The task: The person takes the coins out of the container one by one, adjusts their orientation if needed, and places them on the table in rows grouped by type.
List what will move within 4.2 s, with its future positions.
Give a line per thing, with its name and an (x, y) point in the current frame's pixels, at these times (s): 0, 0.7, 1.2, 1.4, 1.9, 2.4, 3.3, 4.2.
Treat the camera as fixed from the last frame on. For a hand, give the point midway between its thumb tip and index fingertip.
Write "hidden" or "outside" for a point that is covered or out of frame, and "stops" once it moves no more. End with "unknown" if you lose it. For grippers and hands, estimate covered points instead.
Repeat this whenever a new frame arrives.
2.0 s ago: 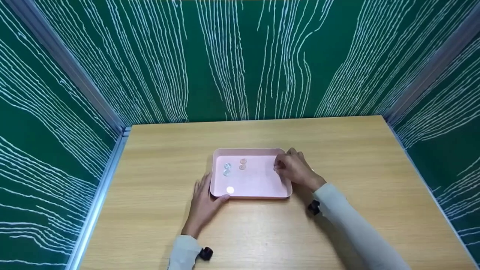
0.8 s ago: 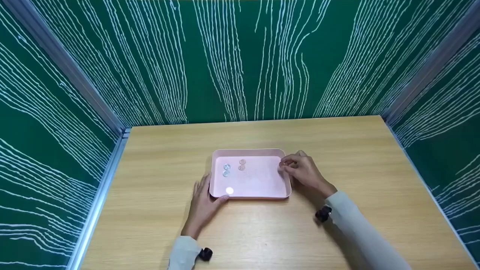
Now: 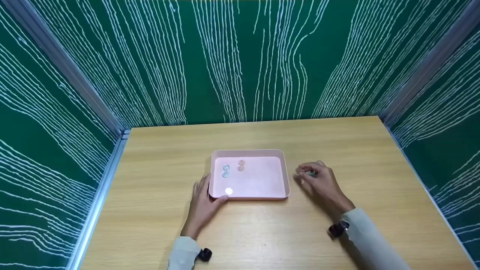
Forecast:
copper coin: (297, 175) (315, 184) (321, 184) stops
right hand: (308, 169) (326, 180) (331, 180) (329, 180) (329, 179) (328, 179) (328, 177) (297, 166)

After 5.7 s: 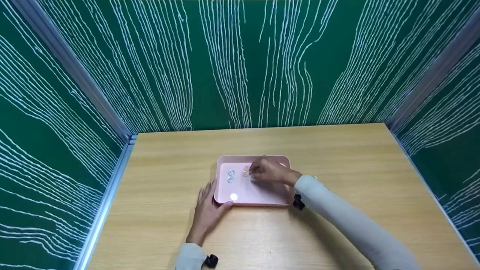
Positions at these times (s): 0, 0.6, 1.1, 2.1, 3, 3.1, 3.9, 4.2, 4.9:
copper coin: (247, 168) (247, 168) (247, 168) (249, 171) (260, 169) (265, 169) (296, 173) (314, 173) (331, 188)
right hand: (259, 174) (256, 171) (255, 170) (258, 171) (270, 166) (275, 165) (307, 169) (323, 170) (342, 184)

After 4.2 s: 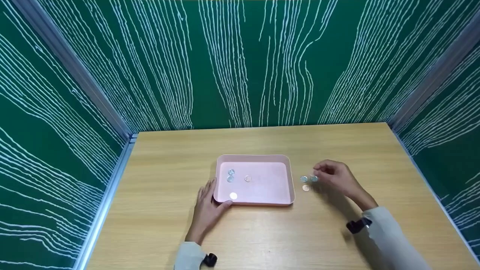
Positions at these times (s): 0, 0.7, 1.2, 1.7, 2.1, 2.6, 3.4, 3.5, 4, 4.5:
copper coin: (314, 173) (331, 188) (334, 189) hidden hidden hidden (332, 187) stops
right hand: (323, 170) (342, 184) (343, 185) (341, 181) (326, 178) (305, 174) (270, 180) (266, 181) (251, 185) (244, 188)

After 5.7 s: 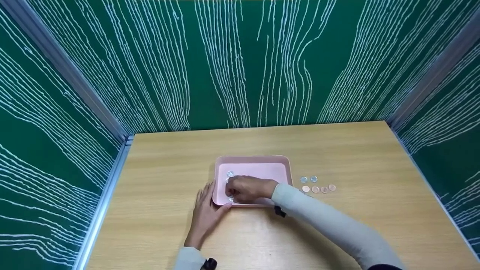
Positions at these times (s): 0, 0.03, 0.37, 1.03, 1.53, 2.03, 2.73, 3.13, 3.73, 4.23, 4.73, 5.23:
silver coin: (231, 199) (231, 199) (231, 200) (231, 199) (235, 193) (267, 179) (317, 175) (322, 179) (322, 180) hidden hidden hidden
right hand: (242, 197) (242, 197) (242, 197) (242, 197) (245, 192) (277, 177) (327, 173) (332, 177) (332, 175) (322, 174) (312, 175) (301, 175)

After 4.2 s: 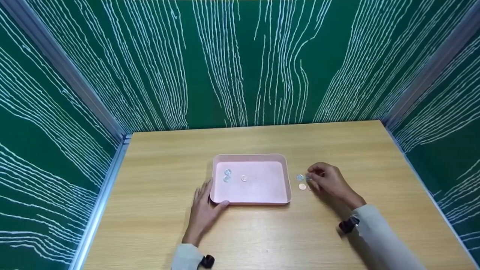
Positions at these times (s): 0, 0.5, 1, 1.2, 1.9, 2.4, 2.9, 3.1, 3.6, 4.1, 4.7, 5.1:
copper coin: (244, 178) (244, 178) (244, 178) (244, 178) (244, 178) (244, 178) (244, 178) (244, 177) (244, 178) (243, 177) (250, 176) (264, 173)
right hand: (318, 172) (308, 173) (298, 173) (291, 173) (274, 176) (260, 177) (253, 177) (253, 176) (253, 177) (251, 177) (258, 175) (273, 172)

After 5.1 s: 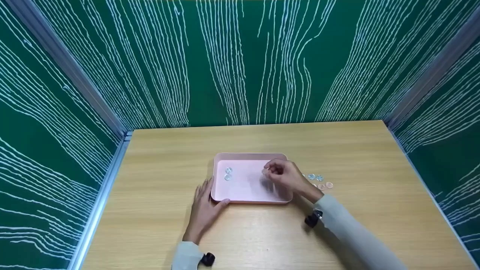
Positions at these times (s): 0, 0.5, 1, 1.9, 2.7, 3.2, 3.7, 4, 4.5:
copper coin: (265, 172) (285, 172) (309, 175) (338, 183) (339, 186) stops
right hand: (275, 171) (294, 170) (319, 172) (348, 180) (349, 184) (341, 180) (318, 178) (308, 176) (290, 174)

